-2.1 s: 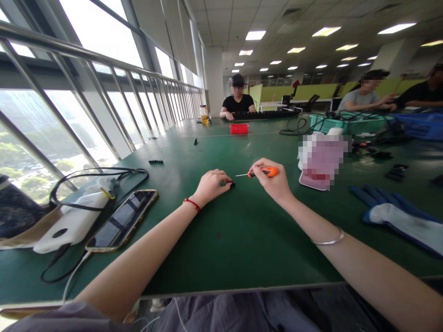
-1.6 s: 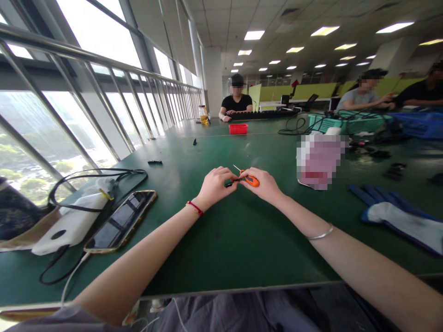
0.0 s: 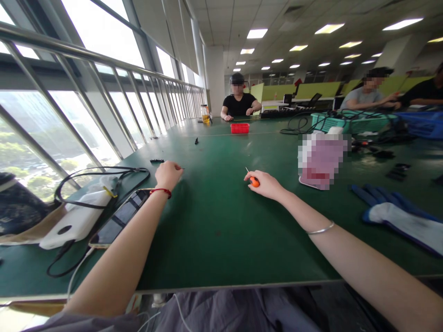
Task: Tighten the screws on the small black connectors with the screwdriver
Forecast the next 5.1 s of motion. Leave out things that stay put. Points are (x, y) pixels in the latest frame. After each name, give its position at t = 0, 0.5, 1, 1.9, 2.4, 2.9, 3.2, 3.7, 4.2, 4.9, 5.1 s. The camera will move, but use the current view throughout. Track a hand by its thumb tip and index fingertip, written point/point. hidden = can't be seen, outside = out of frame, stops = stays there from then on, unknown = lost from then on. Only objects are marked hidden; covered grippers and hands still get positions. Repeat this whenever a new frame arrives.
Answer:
orange-handled screwdriver: (253, 179) (253, 179) (253, 179) (256, 172) (258, 172) stops
small black connector: (205, 175) (165, 178) (165, 178) (174, 177) (230, 186) (232, 185) stops
left hand: (183, 170)/(181, 171) (165, 174)/(158, 176) (168, 176)/(160, 178) (177, 176)/(172, 177) (232, 188)/(234, 187) (233, 188)/(235, 188) (233, 189)/(235, 188) stops
right hand: (251, 186)/(246, 182) (251, 187)/(246, 183) (251, 187)/(246, 183) (247, 173)/(247, 173) (255, 168)/(259, 174) (254, 168)/(258, 175) (253, 168)/(258, 175) (254, 167)/(260, 175) stops

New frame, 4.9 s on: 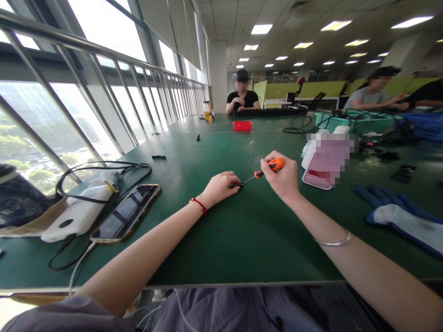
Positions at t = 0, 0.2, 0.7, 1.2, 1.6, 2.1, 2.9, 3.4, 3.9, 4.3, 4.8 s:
right hand: (262, 162)/(267, 172) (260, 162)/(265, 171) (260, 165)/(267, 156) (259, 165)/(263, 156) (257, 167)/(260, 156) (253, 166)/(257, 161) (255, 163)/(259, 163) (262, 160)/(266, 162) (264, 160)/(271, 154) (264, 158)/(268, 154) (260, 159)/(263, 164)

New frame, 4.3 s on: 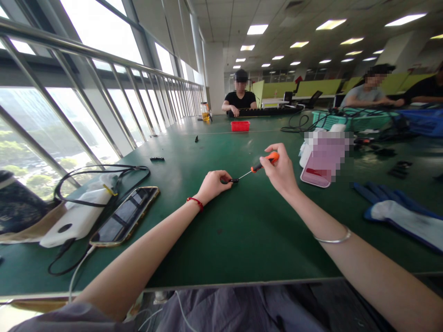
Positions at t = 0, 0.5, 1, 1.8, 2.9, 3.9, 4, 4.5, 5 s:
orange-handled screwdriver: (260, 165) (259, 170) (257, 166) (255, 172) (256, 172) (254, 170) (254, 171) (253, 170) (251, 169)
right hand: (261, 158)/(265, 154) (257, 159)/(261, 164) (257, 164)/(262, 154) (254, 165)/(257, 172) (257, 165)/(259, 172) (249, 166)/(255, 160) (250, 166)/(254, 164) (250, 170)/(253, 157) (247, 172)/(254, 152)

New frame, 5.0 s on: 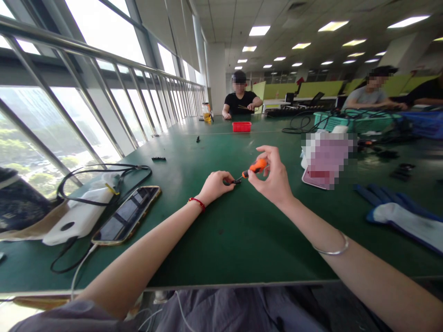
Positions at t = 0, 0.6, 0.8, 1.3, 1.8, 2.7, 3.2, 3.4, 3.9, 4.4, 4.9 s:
right hand: (249, 172)/(257, 152) (248, 171)/(251, 166) (248, 173)/(255, 155) (246, 170)/(253, 163) (248, 169)/(250, 166) (249, 174)/(255, 152) (247, 170)/(253, 162) (249, 173)/(252, 156) (248, 172)/(255, 154) (244, 172)/(252, 159) (248, 169)/(250, 171)

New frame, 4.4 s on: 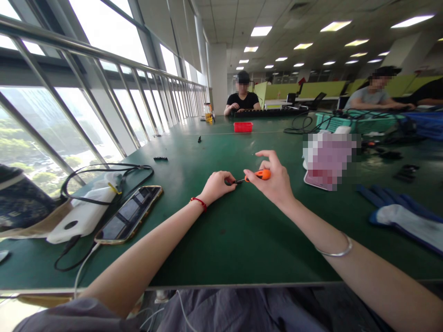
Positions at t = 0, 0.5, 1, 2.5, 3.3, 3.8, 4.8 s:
orange-handled screwdriver: (254, 177) (256, 175) (256, 177) (252, 177) (253, 181) (252, 180) (266, 170)
small black connector: (233, 182) (233, 182) (233, 182) (241, 179) (241, 183) (243, 181) (236, 184)
left hand: (234, 186)/(235, 185) (234, 186)/(235, 185) (234, 186)/(235, 185) (243, 183)/(242, 182) (243, 184)/(245, 182) (242, 184)/(242, 181) (234, 184)/(235, 184)
right hand: (247, 172)/(255, 160) (250, 170)/(253, 171) (249, 172)/(250, 172) (246, 184)/(246, 180) (247, 186)/(246, 183) (246, 184)/(246, 183) (267, 162)/(272, 171)

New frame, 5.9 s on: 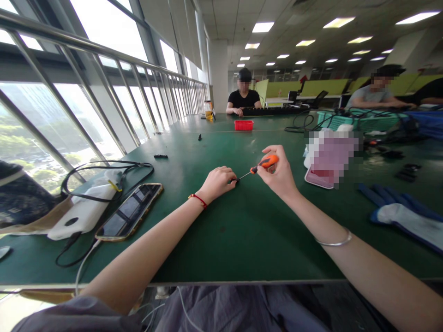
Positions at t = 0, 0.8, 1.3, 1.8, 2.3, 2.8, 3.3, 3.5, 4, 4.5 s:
orange-handled screwdriver: (260, 166) (259, 168) (258, 162) (249, 170) (249, 171) (257, 168) (256, 169) (255, 169) (254, 170) (253, 172)
small black connector: (236, 182) (235, 180) (234, 180) (238, 175) (236, 176) (234, 181) (222, 169) (187, 159) (166, 174) (167, 172)
left hand: (234, 181)/(236, 182) (234, 181)/(234, 181) (230, 171)/(232, 171) (241, 178)/(243, 178) (239, 177)/(240, 176) (236, 185)/(238, 185) (224, 172)/(225, 172) (190, 162)/(189, 162) (170, 167)/(163, 168) (168, 173)/(162, 173)
right hand: (258, 167)/(264, 155) (257, 170)/(258, 162) (253, 167)/(251, 166) (247, 177)/(246, 175) (246, 179)/(245, 176) (255, 172)/(252, 172) (255, 173)/(251, 174) (254, 173)/(250, 174) stops

